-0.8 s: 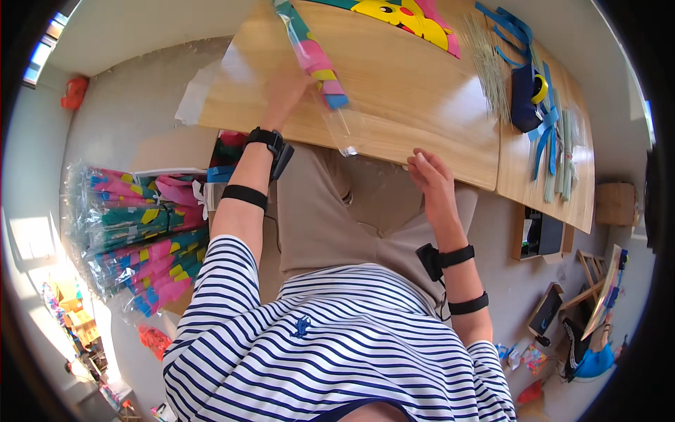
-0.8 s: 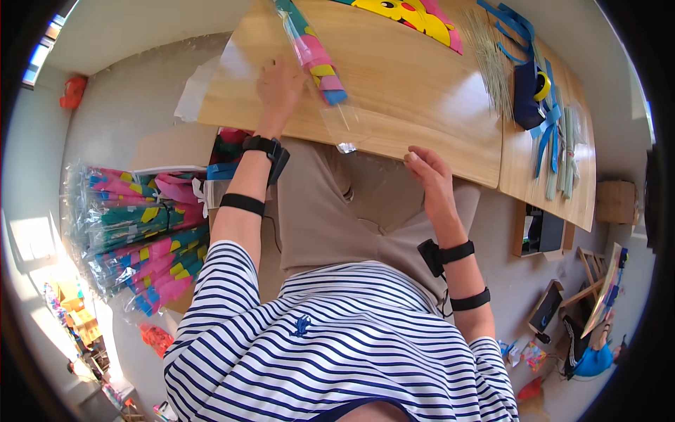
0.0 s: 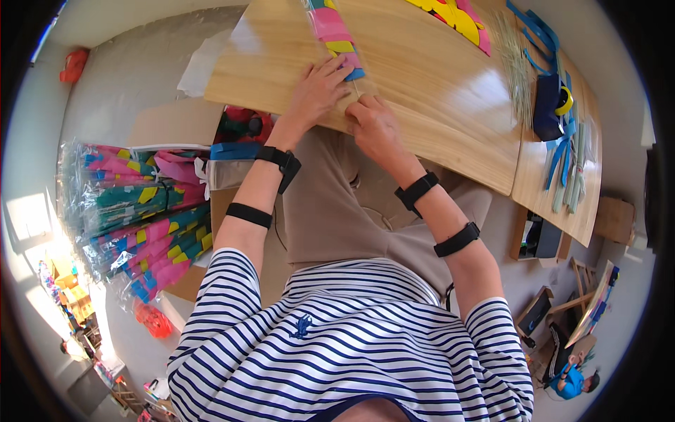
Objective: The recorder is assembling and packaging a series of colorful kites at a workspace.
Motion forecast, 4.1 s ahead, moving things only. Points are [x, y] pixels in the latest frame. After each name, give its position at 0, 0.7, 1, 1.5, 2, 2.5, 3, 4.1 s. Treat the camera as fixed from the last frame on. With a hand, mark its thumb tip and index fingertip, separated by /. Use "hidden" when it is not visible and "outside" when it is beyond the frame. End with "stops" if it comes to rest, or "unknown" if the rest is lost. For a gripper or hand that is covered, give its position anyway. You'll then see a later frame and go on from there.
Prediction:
thin clear plastic strip: hidden [360, 130] [388, 193] [381, 173] [387, 171] stops
left hand: [345, 90]/[350, 66] [347, 92]/[350, 69] [344, 87]/[349, 66] [372, 165]/[373, 157] [369, 167]/[370, 164] [377, 172]/[380, 168] [380, 173]/[381, 169] [349, 140]/[349, 99]
right hand: [355, 122]/[351, 115] [371, 153]/[368, 149] [393, 192]/[391, 191] [395, 181]/[387, 177] [407, 180]/[400, 176] [397, 177]/[394, 172] stops

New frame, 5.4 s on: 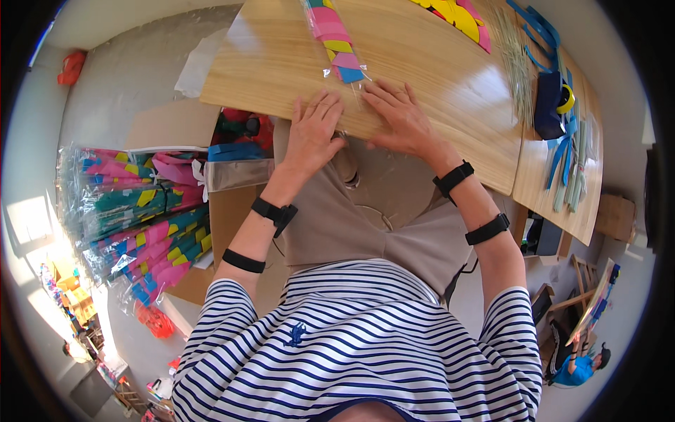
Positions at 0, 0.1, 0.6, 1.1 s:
left hand: [342, 141]/[342, 104] [345, 138]/[342, 106] [339, 123]/[335, 116] [340, 123]/[336, 118]
right hand: [373, 142]/[366, 94] [373, 142]/[367, 96] [367, 122]/[368, 107] [365, 117]/[370, 110]

